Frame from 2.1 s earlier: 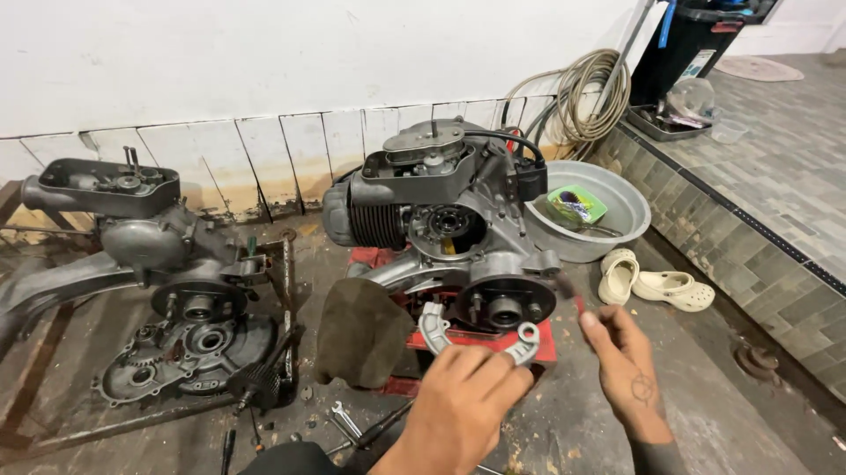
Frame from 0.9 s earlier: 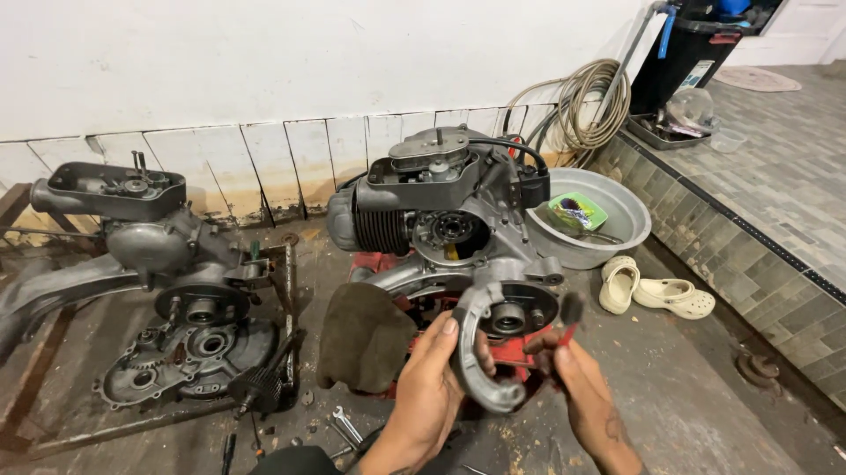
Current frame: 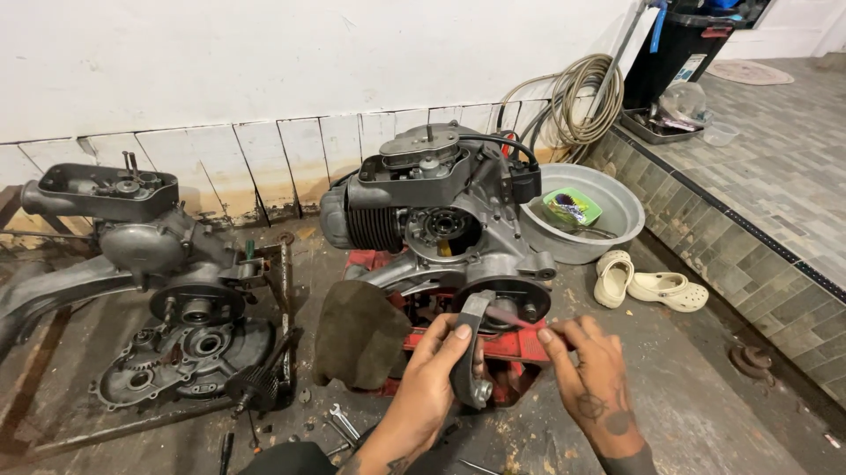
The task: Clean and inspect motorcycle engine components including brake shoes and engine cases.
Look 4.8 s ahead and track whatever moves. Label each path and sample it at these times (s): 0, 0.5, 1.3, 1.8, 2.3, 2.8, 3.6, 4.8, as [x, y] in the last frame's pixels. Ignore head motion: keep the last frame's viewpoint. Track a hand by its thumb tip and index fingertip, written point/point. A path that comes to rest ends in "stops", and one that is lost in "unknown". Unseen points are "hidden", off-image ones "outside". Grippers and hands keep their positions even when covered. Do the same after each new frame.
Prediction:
curved silver brake shoe: [464, 359] [466, 366] [467, 367] [465, 368] [463, 367] [463, 366] [445, 357] [458, 380]
red toothbrush: [531, 329] [531, 329] [538, 322] [538, 321] [528, 334] [516, 356] [513, 381] [517, 351]
left hand: [462, 331]/[476, 329] [458, 329]/[474, 335] [457, 329]/[473, 334] [458, 330]/[474, 334] [455, 329]/[473, 335] [453, 332]/[473, 327] [436, 325]/[455, 321] [450, 334]/[470, 339]
right hand: [545, 336]/[545, 337] [546, 335]/[546, 337] [551, 332]/[552, 328] [552, 331]/[554, 328] [539, 341]/[539, 338] [523, 361]/[527, 353] [519, 390]/[530, 382] [528, 358]/[537, 350]

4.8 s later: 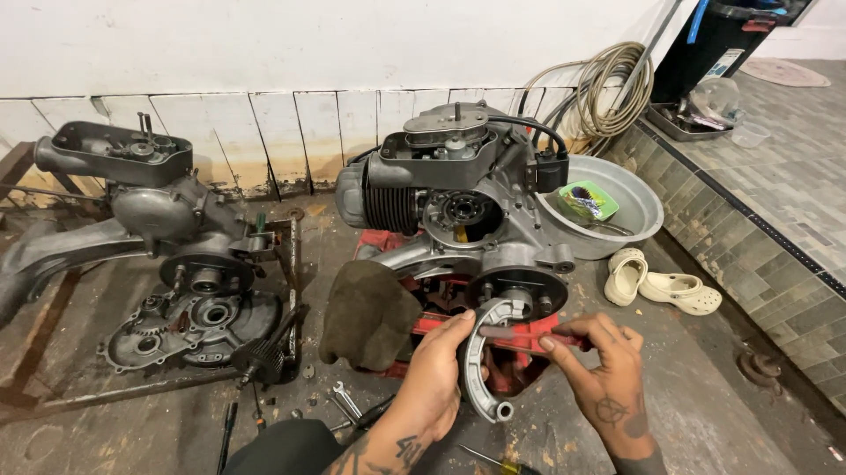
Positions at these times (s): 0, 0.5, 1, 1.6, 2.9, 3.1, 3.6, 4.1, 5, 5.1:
red toothbrush: [531, 338] [548, 323] [563, 315] [565, 322] [553, 325] [535, 343] [558, 326] [549, 326] stops
right hand: [543, 346]/[552, 339] [558, 333]/[571, 329] [575, 326]/[579, 320] [573, 332]/[578, 326] [566, 335]/[577, 329] [546, 351]/[559, 339] [566, 334]/[573, 333] [561, 332]/[569, 332] [565, 333]/[575, 329] [557, 337]/[566, 332]

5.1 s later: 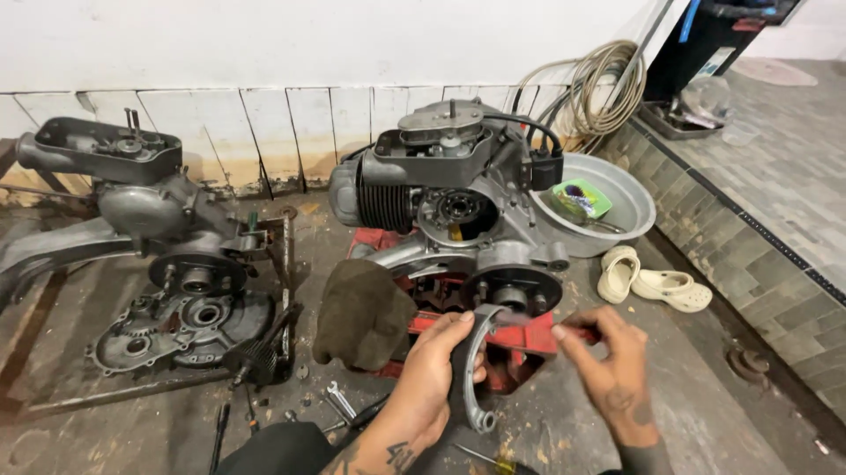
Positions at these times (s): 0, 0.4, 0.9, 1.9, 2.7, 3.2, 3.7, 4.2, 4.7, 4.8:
red toothbrush: [547, 327] [524, 347] [550, 328] [544, 329] [520, 348] [536, 334] [531, 336] [523, 343] [541, 327] [519, 344]
right hand: [554, 337]/[563, 331] [529, 356]/[540, 348] [560, 333]/[565, 331] [556, 334]/[563, 331] [521, 355]/[535, 348] [541, 340]/[552, 334] [536, 342]/[546, 333] [529, 349]/[540, 341] [548, 332]/[554, 325] [527, 351]/[538, 343]

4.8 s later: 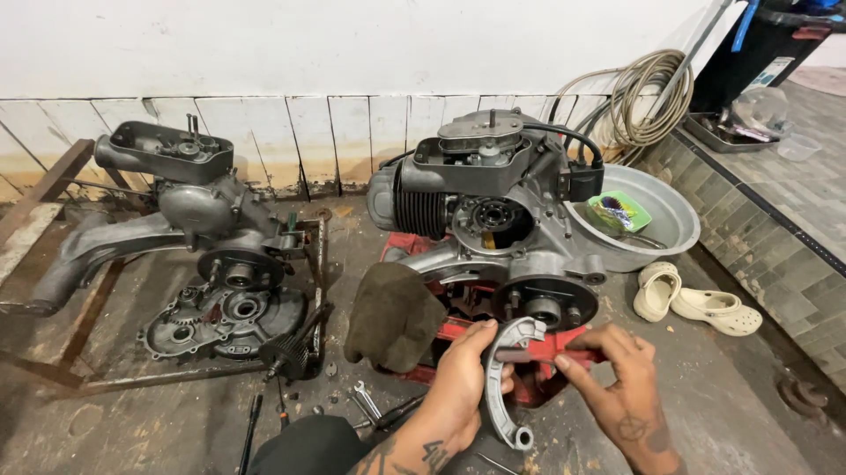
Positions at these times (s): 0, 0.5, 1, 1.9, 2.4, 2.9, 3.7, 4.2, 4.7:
red toothbrush: [547, 356] [575, 339] [545, 357] [561, 344] [551, 352] [563, 344] [551, 351] [572, 339] [556, 351]
right hand: [556, 364]/[568, 356] [587, 344]/[592, 342] [554, 365]/[566, 358] [569, 352]/[576, 348] [560, 358]/[568, 352] [572, 352]/[582, 345] [557, 361]/[569, 355] [581, 345]/[588, 341] [561, 359]/[570, 354]

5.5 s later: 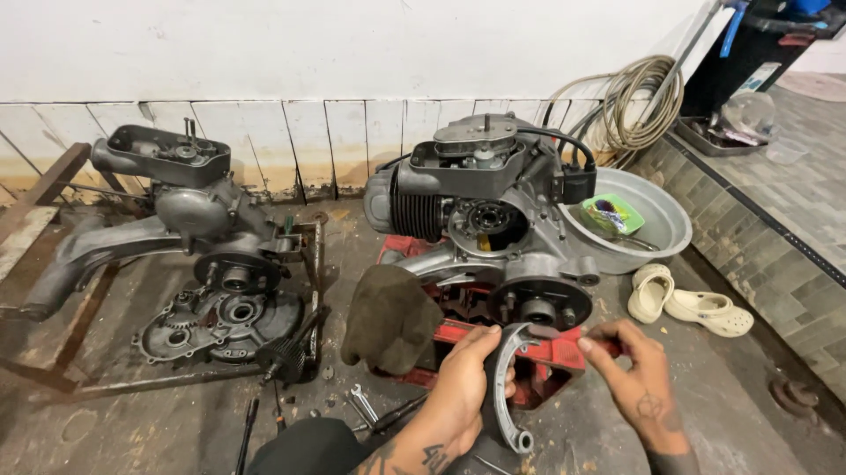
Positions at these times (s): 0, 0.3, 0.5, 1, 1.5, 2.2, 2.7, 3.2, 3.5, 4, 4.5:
red toothbrush: [574, 339] [573, 339] [548, 358] [573, 341] [544, 357] [545, 360] [561, 340] [549, 356] [559, 344] [548, 354] [551, 341]
right hand: [582, 346]/[587, 344] [582, 346]/[587, 345] [558, 366]/[565, 362] [581, 347]/[586, 345] [552, 368]/[561, 360] [550, 366]/[558, 361] [573, 347]/[578, 343] [556, 362]/[560, 353] [569, 353]/[577, 347] [555, 361]/[563, 350] [562, 348]/[567, 342]

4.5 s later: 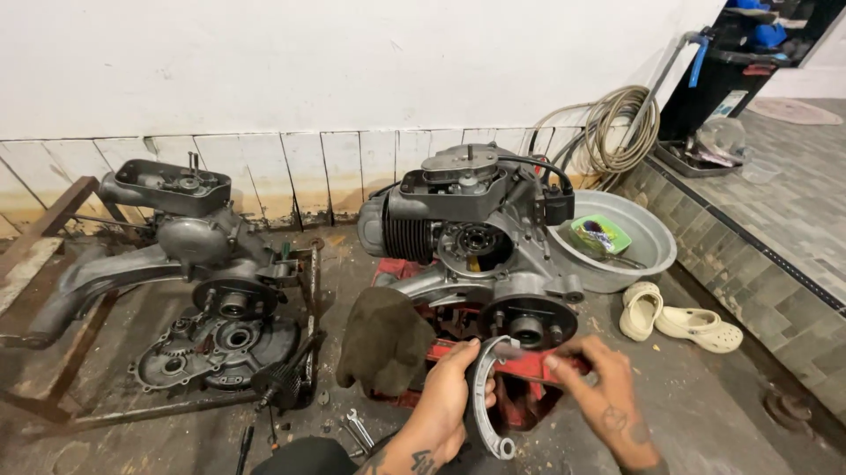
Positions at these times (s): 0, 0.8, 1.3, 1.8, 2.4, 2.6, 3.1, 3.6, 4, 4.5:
red toothbrush: [541, 358] [534, 371] [550, 356] [532, 369] [531, 377] [561, 356] [535, 382] [558, 356] [555, 360] [537, 378]
right hand: [551, 364]/[556, 358] [541, 378]/[545, 371] [562, 363]/[565, 358] [540, 376]/[546, 369] [539, 386]/[546, 380] [570, 363]/[575, 359] [543, 390]/[549, 381] [566, 363]/[571, 359] [562, 365]/[567, 362] [544, 382]/[550, 382]

